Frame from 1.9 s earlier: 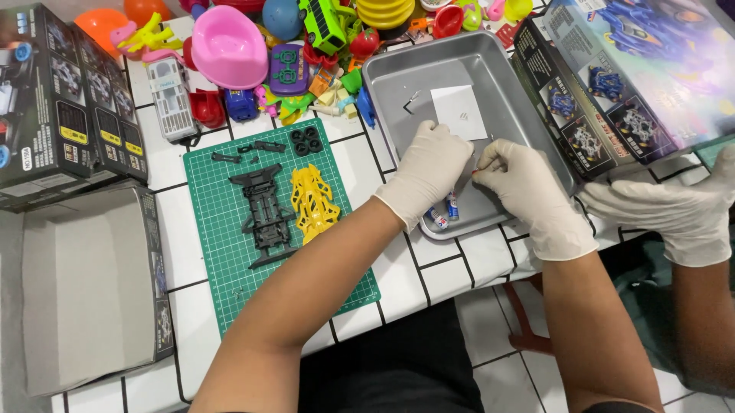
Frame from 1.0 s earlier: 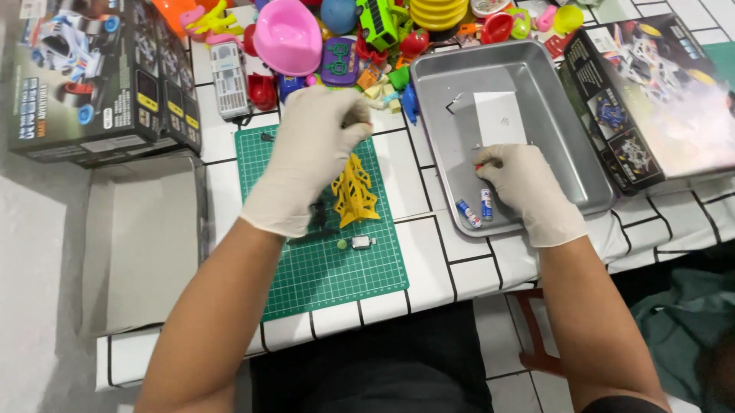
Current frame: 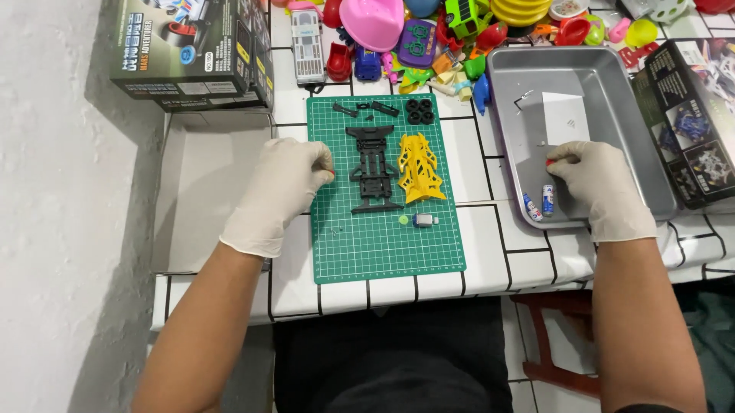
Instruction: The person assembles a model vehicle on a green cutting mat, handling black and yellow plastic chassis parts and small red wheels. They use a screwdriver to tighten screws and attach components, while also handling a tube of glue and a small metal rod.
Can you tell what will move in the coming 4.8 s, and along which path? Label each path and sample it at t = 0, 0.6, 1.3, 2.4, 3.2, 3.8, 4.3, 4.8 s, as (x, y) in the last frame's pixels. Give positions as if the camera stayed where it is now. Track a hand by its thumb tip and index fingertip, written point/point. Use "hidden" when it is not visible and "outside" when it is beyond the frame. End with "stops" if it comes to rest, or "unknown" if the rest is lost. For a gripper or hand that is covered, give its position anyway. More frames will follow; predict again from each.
pair of small red wheels: (550, 162) (498, 147) (332, 193) stops
left hand: (329, 174)/(328, 177) (337, 195)/(335, 197) (334, 200)/(333, 191) (329, 193)/(324, 185) (325, 195)/(319, 188) (335, 210)/(329, 185) (339, 219)/(335, 198) (340, 217)/(334, 195)
right hand: (553, 169)/(548, 162) (496, 155)/(492, 144) (350, 189)/(346, 191) (342, 191)/(339, 190) (331, 180)/(327, 179) (356, 179)/(342, 186) (351, 183)/(338, 187) (349, 187)/(338, 190)

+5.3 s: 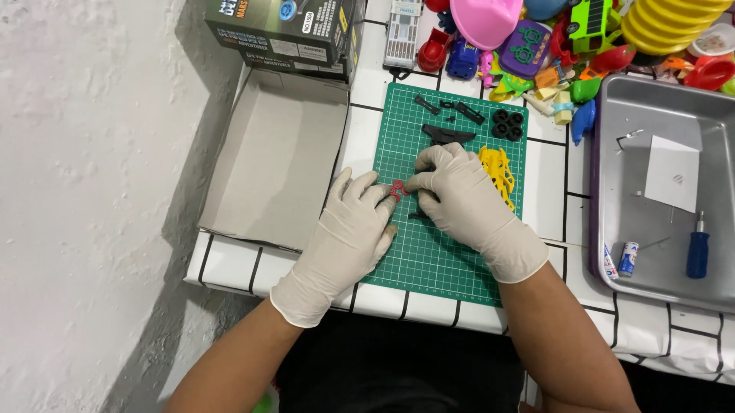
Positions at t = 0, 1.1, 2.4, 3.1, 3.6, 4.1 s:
left hand: (399, 222)/(397, 199) (399, 224)/(398, 198) (399, 209)/(396, 188) (395, 219)/(412, 191) (409, 240)/(409, 196) (419, 221)/(409, 171)
right hand: (424, 192)/(413, 192) (423, 192)/(403, 185) (510, 123)/(531, 79) (535, 122)/(532, 80) (532, 121)/(528, 83) (569, 115)/(538, 77)

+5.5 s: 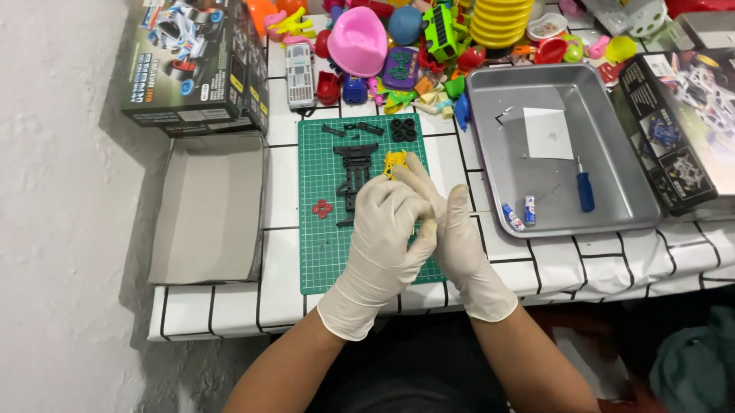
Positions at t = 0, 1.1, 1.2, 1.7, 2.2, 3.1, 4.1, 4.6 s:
L-shaped metal contact: (498, 118) (498, 118) hidden hidden hidden (361, 233) stops
tiny metal piece: (524, 156) (524, 156) (524, 156) (528, 153) (533, 151) (371, 234) stops
left hand: (429, 217)/(427, 219) (501, 143)/(496, 136) (506, 128)/(504, 120) (501, 108)/(503, 110) (490, 107)/(492, 113) (353, 233)/(350, 230) (389, 231)/(384, 228) (327, 255)/(329, 248)
right hand: (468, 184)/(405, 162) (543, 157)/(545, 147) (534, 160)/(532, 150) (524, 163)/(525, 159) (539, 146)/(535, 145) (376, 236)/(379, 233) (486, 150)/(479, 145) (520, 114)/(513, 109)

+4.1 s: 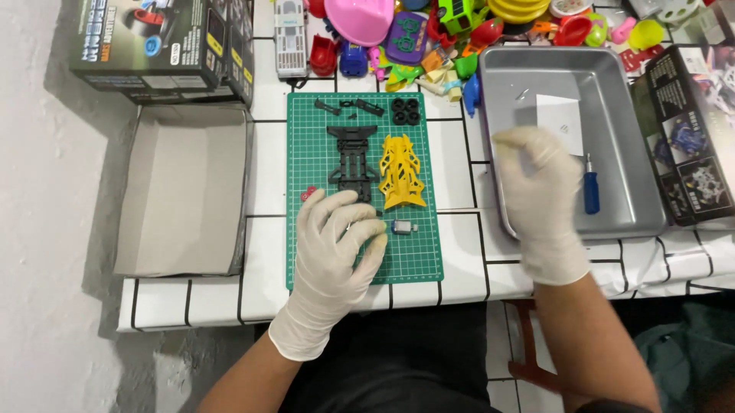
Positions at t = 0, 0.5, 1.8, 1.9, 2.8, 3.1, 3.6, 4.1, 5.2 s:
small metal contact clip: (521, 94) (523, 99) (364, 224) stops
thin metal axle rod: (550, 193) (550, 193) (550, 193) (550, 193) hidden hidden hidden (481, 144) (369, 207)
thin metal axle rod: (560, 163) (560, 163) (560, 163) (560, 163) hidden hidden hidden (574, 180) (382, 211)
left hand: (387, 233)/(382, 229) (316, 253)/(319, 246) (323, 253)/(313, 227) (315, 252)/(311, 233) (556, 195)/(539, 194) (540, 188)/(545, 192) (550, 185)/(557, 193) (474, 150)/(463, 164) (374, 221)/(368, 215)
right hand: (499, 146)/(493, 140) (532, 100)/(524, 93) (369, 232)/(366, 226) (384, 231)/(376, 225) (573, 164)/(573, 175) (561, 164)/(584, 183) (568, 165)/(582, 178) (604, 201)/(609, 214) (363, 235)/(378, 245)

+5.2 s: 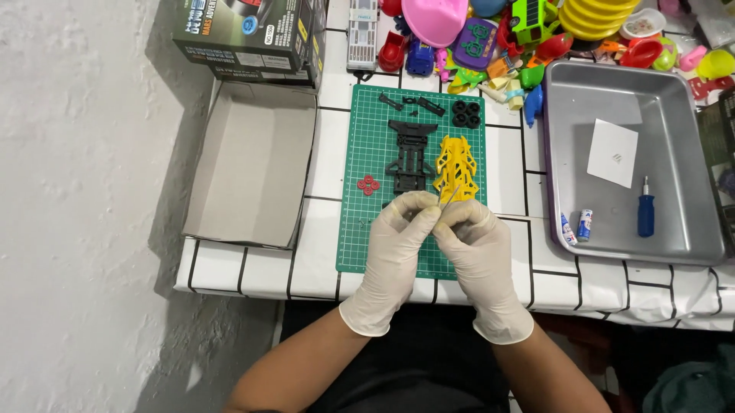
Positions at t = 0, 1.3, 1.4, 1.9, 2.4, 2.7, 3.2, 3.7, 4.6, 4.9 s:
thin metal axle rod: (441, 195) (404, 214) (400, 211) (389, 208) (389, 226) (379, 240) (371, 234) (363, 228) stops
thin metal axle rod: (449, 201) (416, 235) (414, 234) (405, 234) (399, 243) (389, 254) (413, 224) (372, 241) (364, 232) (366, 233)
left hand: (442, 210)/(436, 203) (422, 221)/(413, 207) (418, 221)/(409, 199) (404, 216)/(395, 193) (401, 224)/(389, 202) (387, 240)/(379, 225) (376, 255)/(361, 225) (350, 258)/(339, 230) (363, 255)/(357, 226) (373, 258)/(358, 224)
right hand: (427, 222)/(441, 233) (413, 244)/(412, 245) (412, 248)/(411, 249) (408, 249)/(404, 246) (399, 255)/(398, 253) (393, 265)/(393, 267) (421, 239)/(423, 243) (383, 244)/(388, 246) (377, 239)/(379, 235) (390, 240)/(386, 233)

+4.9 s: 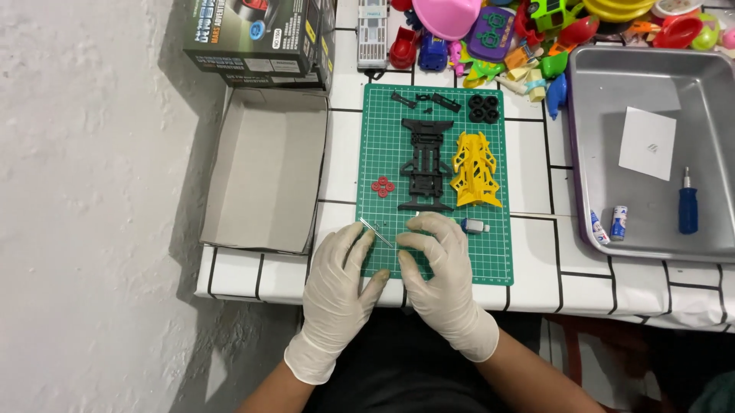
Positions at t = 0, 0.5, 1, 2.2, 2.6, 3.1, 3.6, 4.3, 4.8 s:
left hand: (386, 265)/(370, 230) (403, 280)/(371, 225) (405, 276)/(374, 225) (394, 261)/(366, 211) (396, 264)/(362, 212) (393, 317)/(343, 215) (427, 111)/(401, 163) (426, 127)/(428, 115) (426, 125)/(428, 118)
right hand: (404, 245)/(399, 238) (482, 236)/(511, 193) (474, 237)/(507, 193) (510, 218)/(525, 186) (510, 222)/(527, 189) (529, 233)/(525, 260) (504, 128)/(523, 177) (445, 191)/(443, 188) (430, 217)/(427, 212)

